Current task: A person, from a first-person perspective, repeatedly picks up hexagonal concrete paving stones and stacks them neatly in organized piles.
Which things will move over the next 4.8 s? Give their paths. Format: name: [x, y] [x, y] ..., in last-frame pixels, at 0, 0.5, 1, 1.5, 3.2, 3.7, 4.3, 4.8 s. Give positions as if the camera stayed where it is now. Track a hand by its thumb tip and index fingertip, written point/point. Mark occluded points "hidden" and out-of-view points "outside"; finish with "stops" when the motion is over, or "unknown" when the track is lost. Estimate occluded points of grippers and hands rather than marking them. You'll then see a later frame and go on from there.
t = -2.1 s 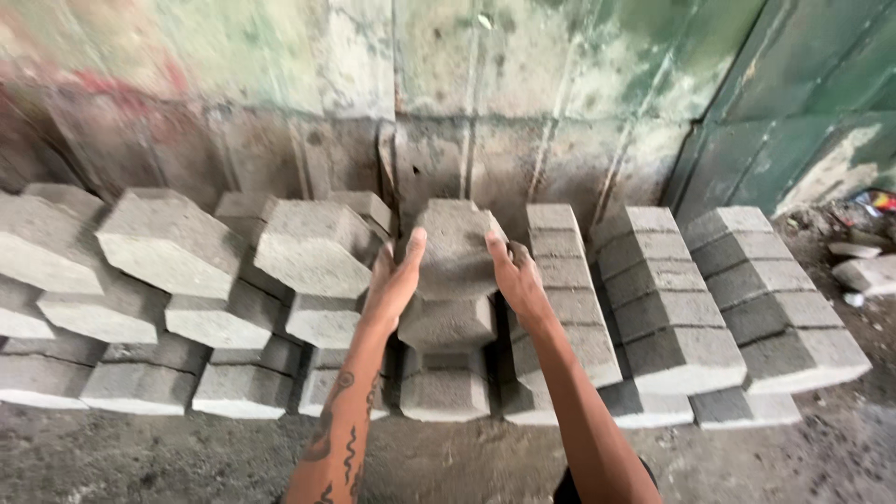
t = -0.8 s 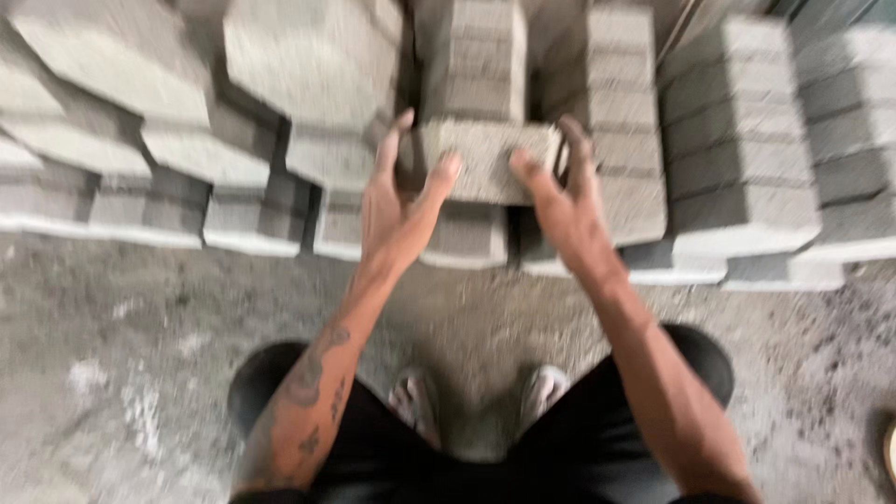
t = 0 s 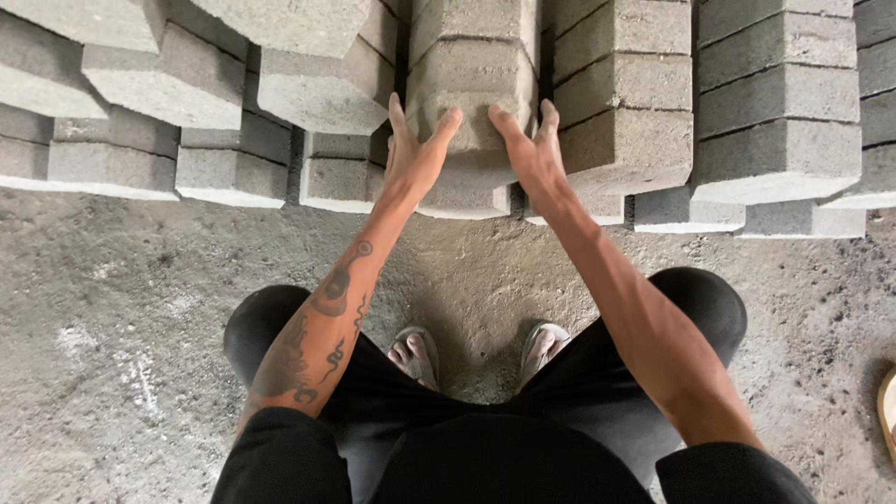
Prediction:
left hand: [458, 110]/[391, 95] [452, 106]/[399, 91] [453, 105]/[404, 91] [449, 103]/[404, 92] [428, 97]/[400, 111] [448, 73]/[421, 68] [434, 97]/[417, 109] [301, 131]/[305, 115]
right hand: [493, 108]/[548, 100] [492, 110]/[545, 99] [494, 107]/[544, 101] [495, 112]/[548, 102] [494, 105]/[548, 108] [504, 118]/[541, 74] [462, 90]/[456, 67] [435, 94]/[432, 102]

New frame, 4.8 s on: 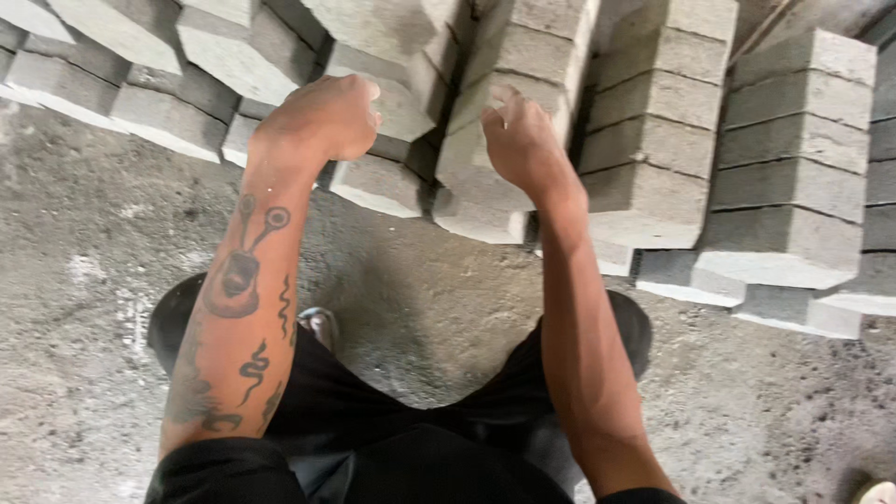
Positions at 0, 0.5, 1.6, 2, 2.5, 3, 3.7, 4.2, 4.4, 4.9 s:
hexagonal gray concrete paver: [381, 20] [381, 20] [381, 20] [381, 20] [381, 20] outside outside [316, 16] [294, 21] [325, 101]
left hand: [366, 117]/[370, 107] [263, 114]/[277, 95] [328, 93]/[325, 104] outside outside outside outside outside outside [276, 67]/[274, 54]
right hand: [490, 111]/[485, 118] [395, 118]/[417, 102] [399, 132]/[414, 170] [399, 84]/[414, 95] [426, 30]/[466, 22] outside outside outside [316, 35]/outside [329, 81]/[434, 81]

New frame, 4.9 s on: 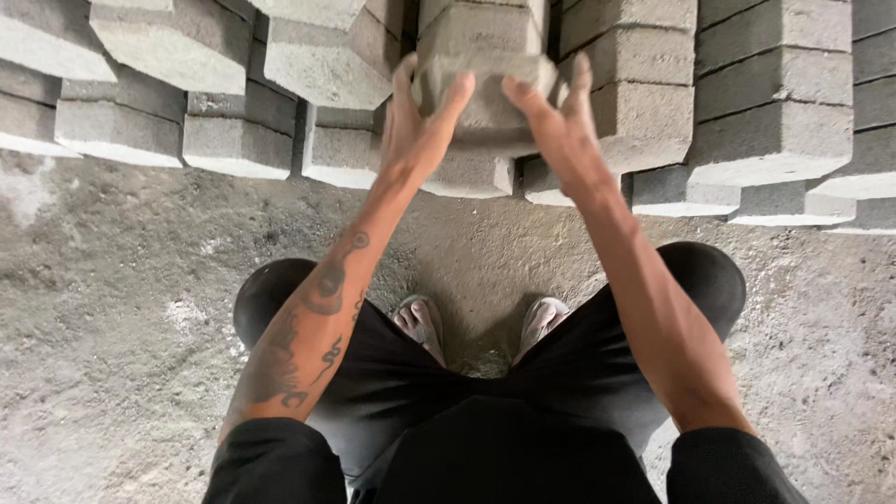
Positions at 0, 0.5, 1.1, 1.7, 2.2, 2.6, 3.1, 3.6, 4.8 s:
left hand: [467, 77]/[411, 57] [468, 75]/[409, 62] [472, 64]/[417, 56] [474, 61]/[418, 62] [456, 87]/[433, 67] [463, 77]/[431, 64] [471, 60]/[422, 60] stops
right hand: [509, 80]/[586, 57] [496, 83]/[556, 82] [495, 69]/[551, 70] [494, 77]/[542, 83] [496, 96]/[528, 95] [502, 92]/[538, 95] [500, 74]/[550, 71] [501, 74]/[541, 87] [502, 76]/[538, 77]

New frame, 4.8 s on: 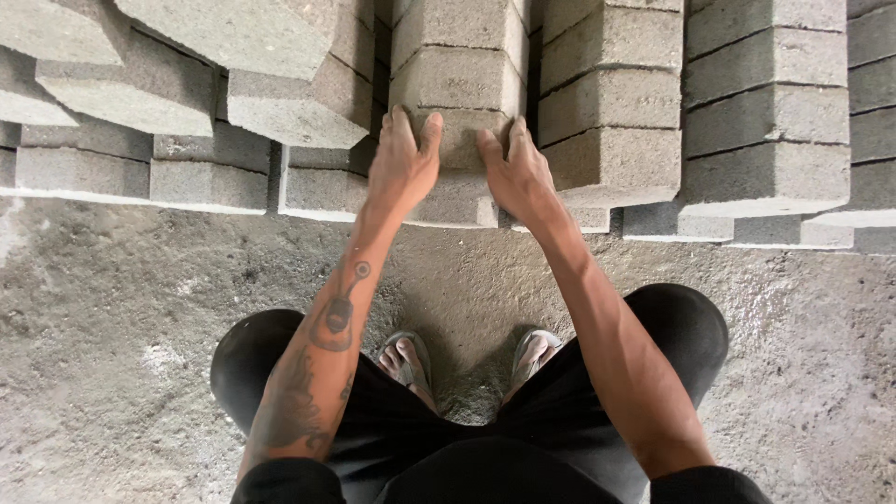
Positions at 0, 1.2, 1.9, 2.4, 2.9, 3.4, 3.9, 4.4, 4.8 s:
hexagonal gray concrete paver: [458, 144] [441, 154] stops
hexagonal gray concrete paver: [231, 31] [231, 31] [231, 31] [231, 31] [231, 31] outside outside [218, 99] [258, 146]
left hand: [438, 113]/[398, 110] [373, 120]/[373, 141] [73, 40]/[102, 53] outside outside outside outside [81, 106]/outside [125, 141]/[122, 87]
right hand: [478, 133]/[518, 124] [447, 110]/[450, 81] [318, 80]/[337, 81] [256, 52]/[321, 64] outside outside outside [192, 121]/[281, 12] [233, 150]/[312, 100]

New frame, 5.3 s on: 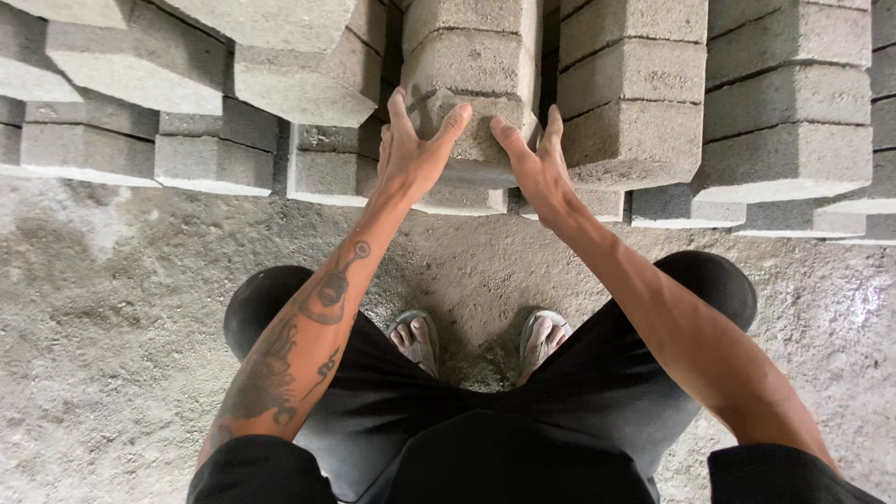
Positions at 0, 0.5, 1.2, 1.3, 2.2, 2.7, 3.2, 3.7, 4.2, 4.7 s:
left hand: [466, 106]/[399, 89] [457, 95]/[396, 82] [450, 96]/[406, 85] [450, 94]/[406, 85] [453, 93]/[411, 93] [454, 88]/[406, 79] [448, 118]/[415, 80] [451, 122]/[418, 81] [447, 125]/[423, 101] [457, 98]/[432, 83]
right hand: [496, 122]/[557, 105] [493, 110]/[548, 94] [487, 108]/[546, 96] [485, 107]/[548, 95] [490, 105]/[549, 93] [484, 103]/[539, 105] [516, 105]/[512, 74] [515, 90]/[528, 51] [510, 101]/[522, 81] [512, 96]/[510, 79]

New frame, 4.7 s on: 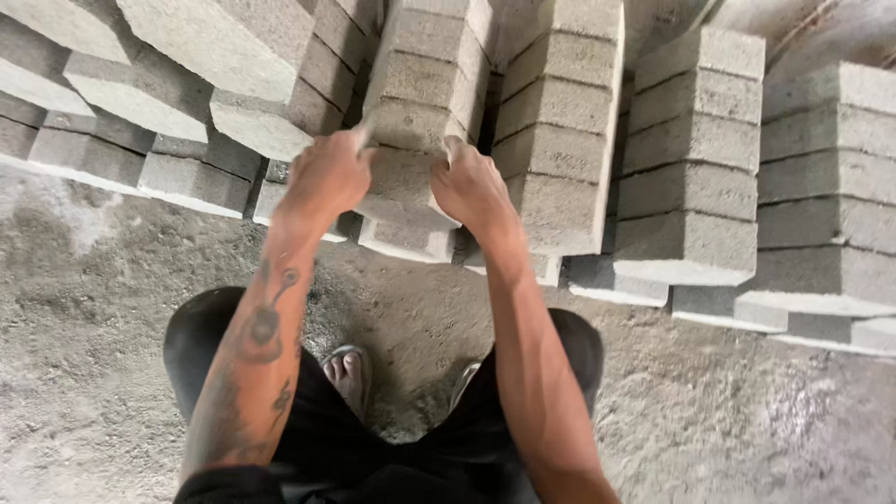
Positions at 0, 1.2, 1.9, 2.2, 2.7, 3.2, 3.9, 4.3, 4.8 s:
hexagonal gray concrete paver: [217, 42] [217, 42] [217, 42] [217, 42] [217, 42] [158, 5] [133, 18] [162, 88] [126, 132]
left hand: [378, 154]/[367, 141] [87, 74]/[108, 72] outside/[51, 11] outside/[38, 46] outside outside outside [72, 72]/[75, 11] [43, 107]/[73, 70]
right hand: [428, 158]/[439, 146] [245, 150]/[290, 129] [126, 126]/[217, 102] [219, 93]/[295, 93] [293, 61]/outside outside/[301, 10] [129, 15]/[280, 9] [203, 81]/[282, 33] [154, 128]/[213, 83]

